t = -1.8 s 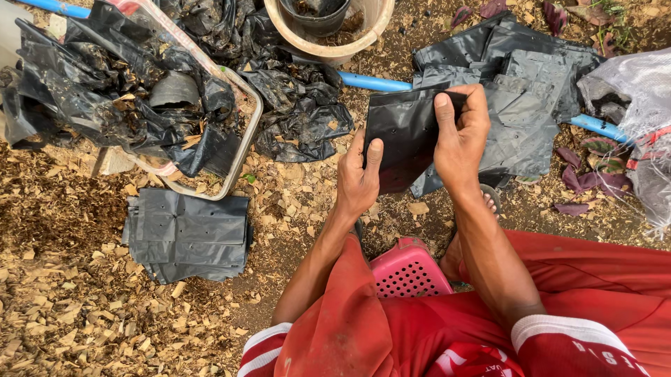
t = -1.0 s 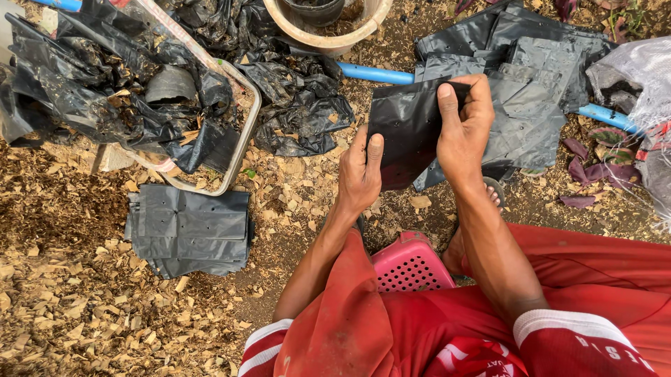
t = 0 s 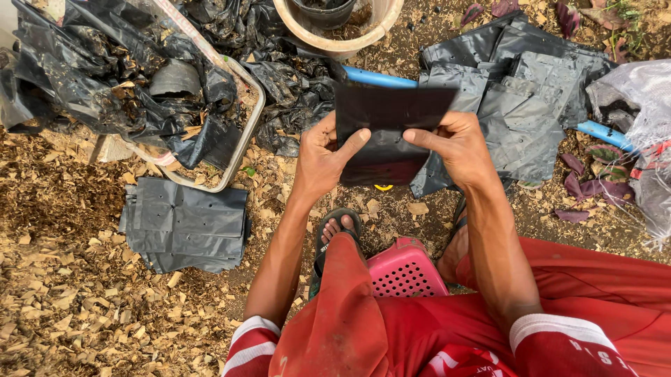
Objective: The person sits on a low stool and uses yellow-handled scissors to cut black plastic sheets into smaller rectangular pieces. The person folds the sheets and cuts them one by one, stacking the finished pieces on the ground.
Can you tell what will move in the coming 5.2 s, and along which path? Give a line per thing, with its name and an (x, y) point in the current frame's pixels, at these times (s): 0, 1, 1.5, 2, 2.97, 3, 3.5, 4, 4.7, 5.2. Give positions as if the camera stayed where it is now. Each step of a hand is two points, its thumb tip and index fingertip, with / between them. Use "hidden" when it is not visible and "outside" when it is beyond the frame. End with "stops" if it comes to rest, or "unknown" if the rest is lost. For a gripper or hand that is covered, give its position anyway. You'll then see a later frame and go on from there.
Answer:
black plastic sheet: (388, 134) (388, 158) (388, 161) (376, 153) (367, 152) (368, 151) (389, 168) (380, 159) (388, 191) (382, 175)
left hand: (367, 133)/(367, 118) (361, 145)/(372, 119) (375, 145)/(373, 134) (350, 128)/(349, 124) (341, 124)/(346, 123) (343, 124)/(347, 125) (377, 147)/(373, 145) (354, 136)/(354, 136) (378, 158)/(392, 169) (368, 140)/(385, 119)
right hand: (409, 137)/(407, 122) (408, 144)/(408, 137) (406, 153)/(407, 125) (396, 146)/(402, 131) (392, 139)/(393, 111) (394, 138)/(397, 107) (390, 145)/(396, 143) (404, 135)/(399, 131) (412, 183)/(404, 177) (400, 138)/(398, 129)

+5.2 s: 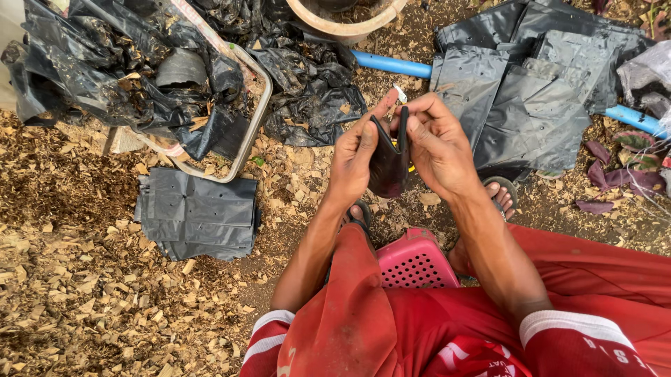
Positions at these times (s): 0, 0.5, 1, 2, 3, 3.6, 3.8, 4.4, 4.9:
black plastic sheet: (389, 162) (396, 155) (377, 132) (359, 145) (355, 150) (359, 157) (360, 153) stops
yellow-handled scissors: (410, 168) (410, 168) (410, 168) (410, 168) (392, 163) (402, 164) (405, 164) (407, 155) (400, 145)
left hand: (374, 126)/(394, 103) (386, 132)/(397, 102) (359, 123)/(368, 113) (367, 119)/(359, 122) (361, 140)/(360, 127) (373, 145)/(369, 133) (373, 141)/(371, 129) (374, 131)/(368, 117) (375, 121)/(372, 116)
right hand: (409, 123)/(407, 113) (400, 134)/(404, 125) (406, 130)/(402, 121) (395, 119)/(395, 122) (373, 196)/(407, 154) (380, 200)/(412, 160) (386, 185)/(420, 161) (387, 166)/(416, 155) (378, 152)/(403, 155)

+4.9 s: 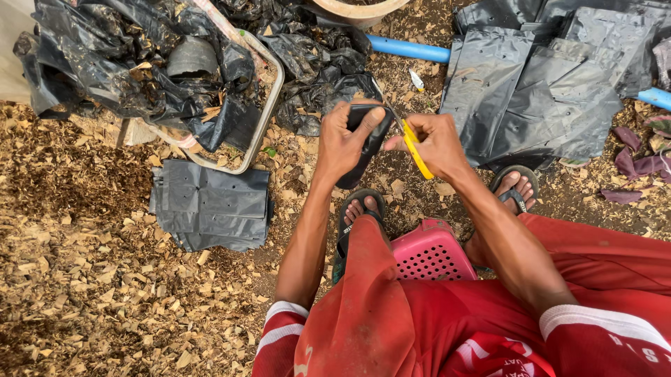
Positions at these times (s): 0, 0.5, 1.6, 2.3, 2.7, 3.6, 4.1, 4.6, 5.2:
black plastic sheet: (366, 141) (369, 139) (422, 131) (207, 207) stops
black plastic sheet: (484, 88) (484, 88) (484, 88) (484, 88) (452, 99) hidden hidden hidden hidden
yellow-handled scissors: (409, 138) (408, 149) hidden (401, 155) stops
left hand: (383, 113)/(380, 108) (359, 110)/(368, 105) (393, 133)/(401, 136) (191, 221)/(172, 244) (328, 146)/(307, 135) (396, 91)/(393, 101) (366, 94)/(388, 87) (368, 101)/(367, 84) (369, 100)/(377, 81)
right hand: (386, 145)/(412, 148) (399, 146)/(413, 134) (441, 83)/(448, 85) (464, 89)/(485, 84) (464, 113)/(501, 88) (469, 78)/(479, 67) (460, 75)/(475, 74) (450, 79)/(464, 79) (446, 81)/(464, 82)

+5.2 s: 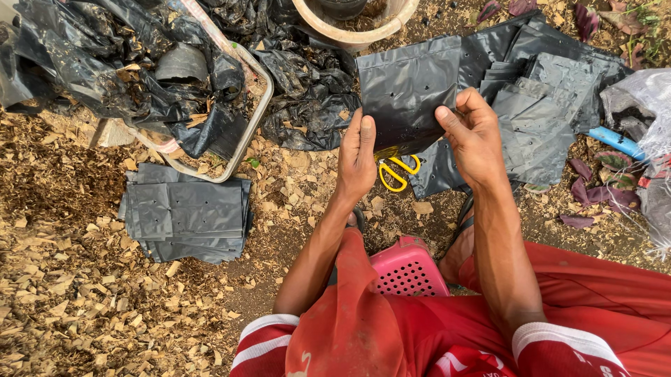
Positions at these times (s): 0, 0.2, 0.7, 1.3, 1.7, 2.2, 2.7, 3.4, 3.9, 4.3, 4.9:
black plastic sheet: (409, 95) (421, 95) (468, 75) (448, 119) (450, 126) (447, 109) (485, 117) (499, 135) (474, 134) (482, 131) (452, 118)
left hand: (367, 121)/(374, 105) (369, 120)/(384, 112) (397, 136)/(399, 120) (387, 143)/(391, 134) (389, 150)/(396, 144) (388, 121)/(386, 100) (400, 138)/(407, 136) (394, 146)/(418, 157) (392, 147)/(406, 160) (396, 141)/(418, 129) (404, 147)/(415, 116)
right hand: (438, 110)/(454, 113) (442, 111)/(460, 93) (432, 135)/(431, 120) (433, 146)/(428, 130) (433, 144)/(433, 126) (433, 126)/(449, 111) (429, 149)/(427, 138) (443, 158)/(434, 155) (433, 173)/(428, 162) (437, 161)/(430, 147) (412, 145)/(419, 135)

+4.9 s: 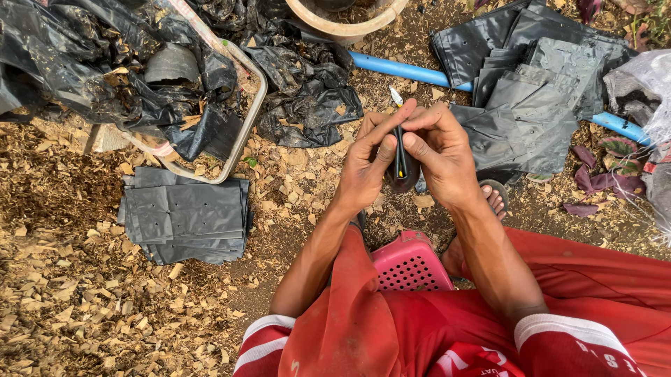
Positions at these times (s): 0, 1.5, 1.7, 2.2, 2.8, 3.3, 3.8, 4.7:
black plastic sheet: (402, 162) (393, 161) (393, 157) (367, 136) (365, 137) (369, 138) (372, 126) (359, 144)
yellow-handled scissors: (396, 172) (396, 172) (396, 172) (396, 172) (396, 172) (396, 172) (396, 172) (421, 154)
left hand: (396, 142)/(409, 108) (382, 134)/(397, 111) (383, 126)/(395, 130) (356, 122)/(356, 121) (357, 135)/(354, 130) (352, 129)/(359, 127) (384, 110)/(376, 108) (362, 127)/(358, 122)
right hand: (406, 139)/(413, 128) (390, 144)/(393, 134) (390, 136)/(409, 131) (381, 149)/(395, 140) (386, 146)/(402, 138) (389, 145)/(393, 134) (405, 119)/(406, 118) (386, 186)/(422, 153)

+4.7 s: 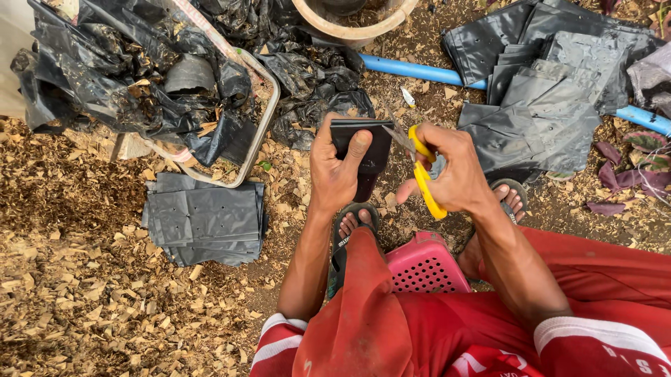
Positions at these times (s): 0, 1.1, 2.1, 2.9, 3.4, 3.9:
black plastic sheet: (364, 151) (369, 152) (351, 147) (370, 128) (367, 141) (248, 181)
yellow-handled scissors: (419, 162) (425, 162) (417, 131) (410, 150) stops
left hand: (366, 134)/(363, 129) (375, 135)/(368, 138) (354, 123)/(358, 120) (324, 126)/(331, 93) (324, 128)/(328, 130) (246, 193)/(254, 191)
right hand: (393, 191)/(428, 158) (414, 165)/(440, 161) (397, 144)/(414, 145) (396, 135)/(393, 120) (399, 149)/(389, 135) (402, 133)/(407, 120)

